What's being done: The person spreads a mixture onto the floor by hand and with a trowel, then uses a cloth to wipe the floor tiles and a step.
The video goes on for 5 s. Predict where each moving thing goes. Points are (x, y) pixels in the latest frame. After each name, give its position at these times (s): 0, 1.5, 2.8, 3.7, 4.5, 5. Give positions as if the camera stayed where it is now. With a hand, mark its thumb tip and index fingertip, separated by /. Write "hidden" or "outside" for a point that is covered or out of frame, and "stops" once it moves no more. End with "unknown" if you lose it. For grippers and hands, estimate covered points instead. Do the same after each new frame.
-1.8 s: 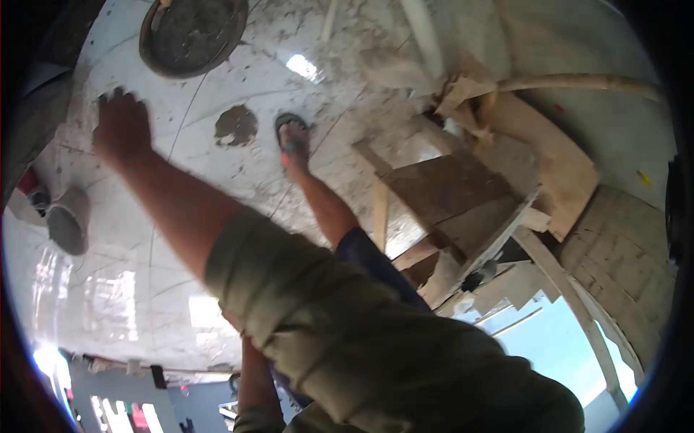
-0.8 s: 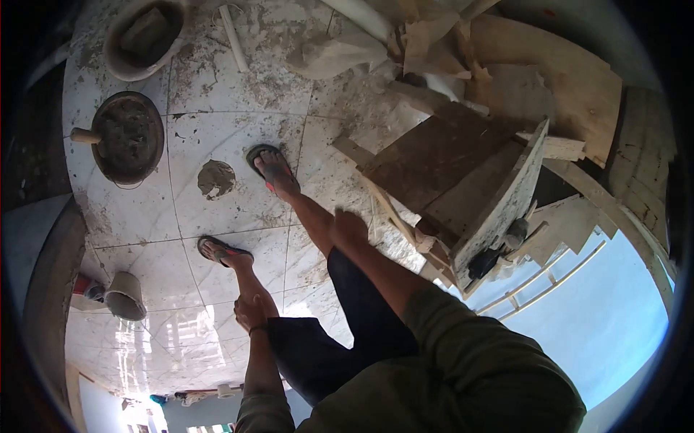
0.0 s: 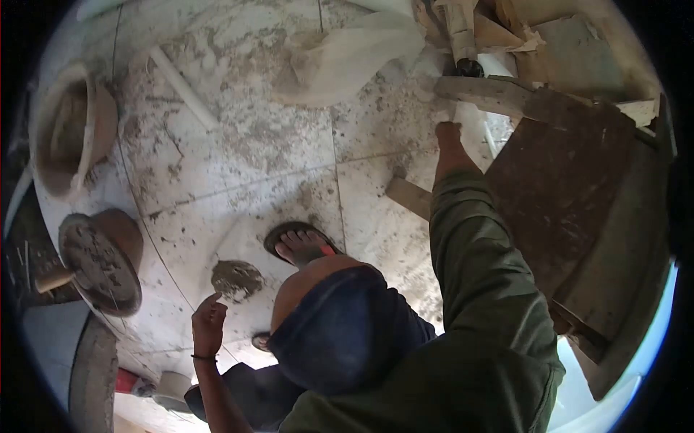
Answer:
crumpled plastic wad with dark scrap: (418, 97) (387, 93) (223, 225) (219, 261) (245, 255) (261, 250)
left hand: (221, 308)/(220, 295) (229, 265)/(227, 247) (153, 371)/(137, 358) outside outside outside
right hand: (445, 126)/(451, 128) (379, 82)/(398, 82) (202, 275)/(193, 270) (228, 295)/(215, 294) (243, 304)/(235, 296) (259, 296)/(252, 294)

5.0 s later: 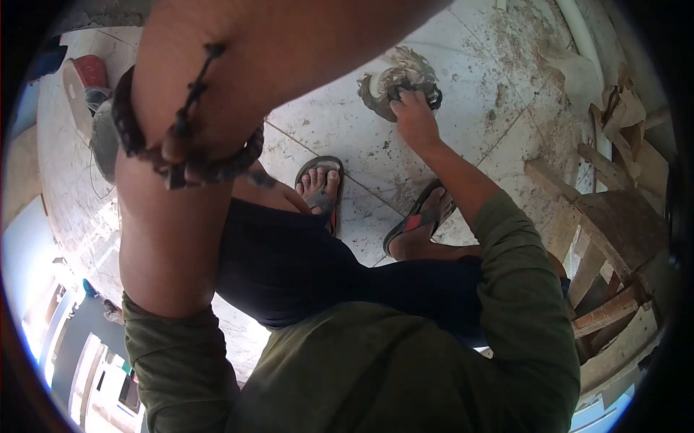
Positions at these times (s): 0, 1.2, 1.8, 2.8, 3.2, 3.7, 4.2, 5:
crumpled plastic wad with dark scrap: (416, 97) (357, 58) (436, 81) (375, 94) (390, 70) (340, 110) (378, 127) (419, 93)
left hand: outside outside outside outside outside outside outside (114, 114)/(134, 112)
right hand: (400, 111)/(394, 104) (359, 73)/(359, 69) (438, 95)/(431, 84) (378, 93)/(370, 83) (397, 72)/(392, 59) (345, 125)/(347, 117) (381, 123)/(375, 114) (416, 103)/(411, 96)

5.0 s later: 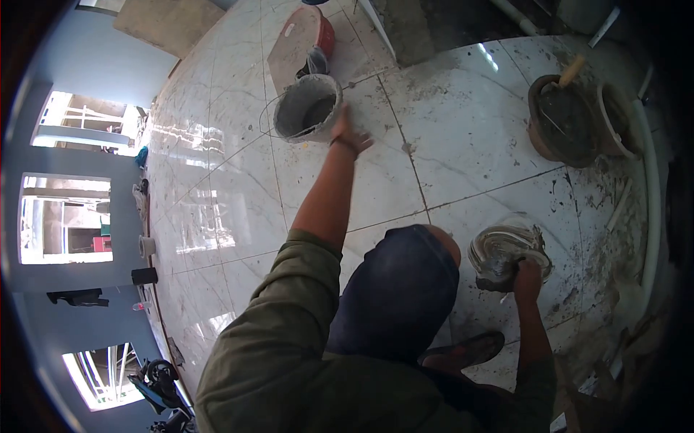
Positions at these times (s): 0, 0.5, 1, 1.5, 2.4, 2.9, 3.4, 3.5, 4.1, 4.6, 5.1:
grey cement bucket: (309, 108) (365, 128) (475, 191) (454, 155) stops
crumpled plastic wad with dark scrap: (524, 265) (552, 238) (468, 179) (458, 162) (458, 162) (458, 162) (458, 162) (458, 162) (458, 162) (458, 162) hidden
translucent plastic sheet: (628, 303) (628, 303) (628, 303) (628, 303) (648, 290) (643, 301) (643, 301) hidden hidden hidden hidden
left hand: (349, 101)/(353, 112) (352, 160)/(354, 159) (432, 216)/(441, 200) (419, 163)/(416, 165) (556, 238)/(564, 220) (521, 286)/(543, 250) (527, 289)/(546, 256) (527, 284)/(538, 257) (191, 378)/(189, 344) outside outside
right hand: (522, 271)/(522, 264) (566, 238)/(563, 226) (490, 194)/(496, 175) (633, 261)/(637, 257) unknown

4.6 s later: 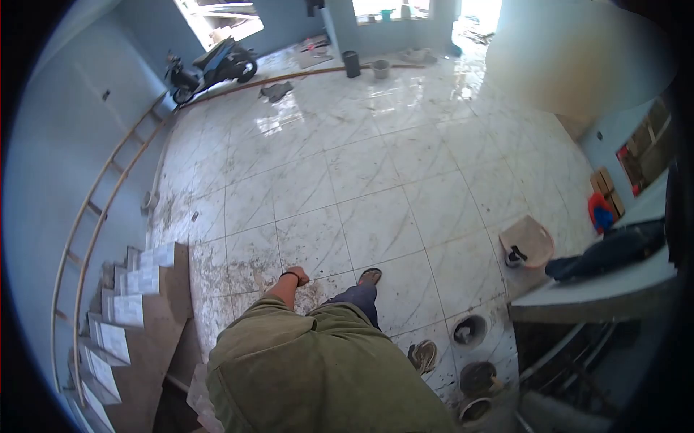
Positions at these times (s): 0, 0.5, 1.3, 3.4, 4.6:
grey cloth: (275, 91) (275, 91) (275, 91) (275, 91) (255, 65)
left hand: (302, 279)/(299, 279) (298, 190)/(296, 187) (283, 167)/(280, 170) (218, 77)/(216, 80) (236, 79)/(234, 80)
right hand: (414, 399)/(413, 399) (436, 285)/(438, 287) (433, 123)/(437, 125) (313, 55)/(314, 57) (258, 58)/(257, 59)

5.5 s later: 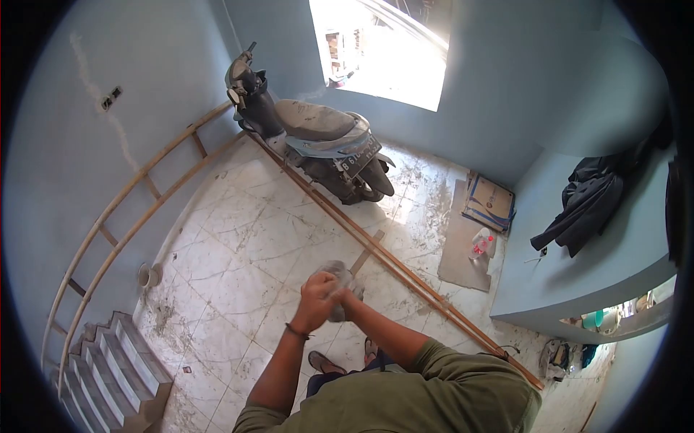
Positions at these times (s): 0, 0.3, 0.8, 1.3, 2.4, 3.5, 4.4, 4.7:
grey cloth: (338, 286) (330, 298) (312, 306) (299, 319) outside hidden hidden hidden
left hand: (336, 289)/(337, 279) (319, 292)/(319, 285) (283, 279)/(292, 286) (271, 315)/(276, 317) outside outside outside outside
right hand: (330, 278)/(323, 276) (302, 307)/(297, 297) (296, 314)/(297, 304) (273, 325)/(277, 324) outside (226, 408)/(225, 404) outside outside

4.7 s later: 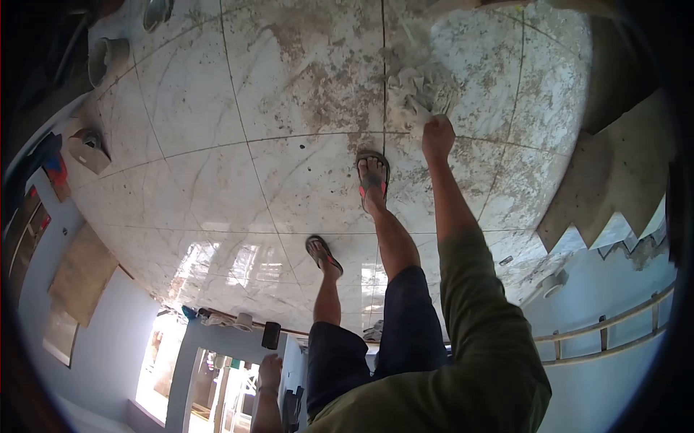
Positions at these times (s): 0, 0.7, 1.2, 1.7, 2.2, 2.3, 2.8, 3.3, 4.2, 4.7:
dirty white rag: (421, 95) (121, 349) (48, 290) (35, 119) hidden (89, 18) (163, 9) outside (174, 4) (160, 12)
left hand: (279, 359)/(277, 355) (76, 348)/(78, 332) (52, 318)/(38, 299) (22, 179)/(27, 174) unknown

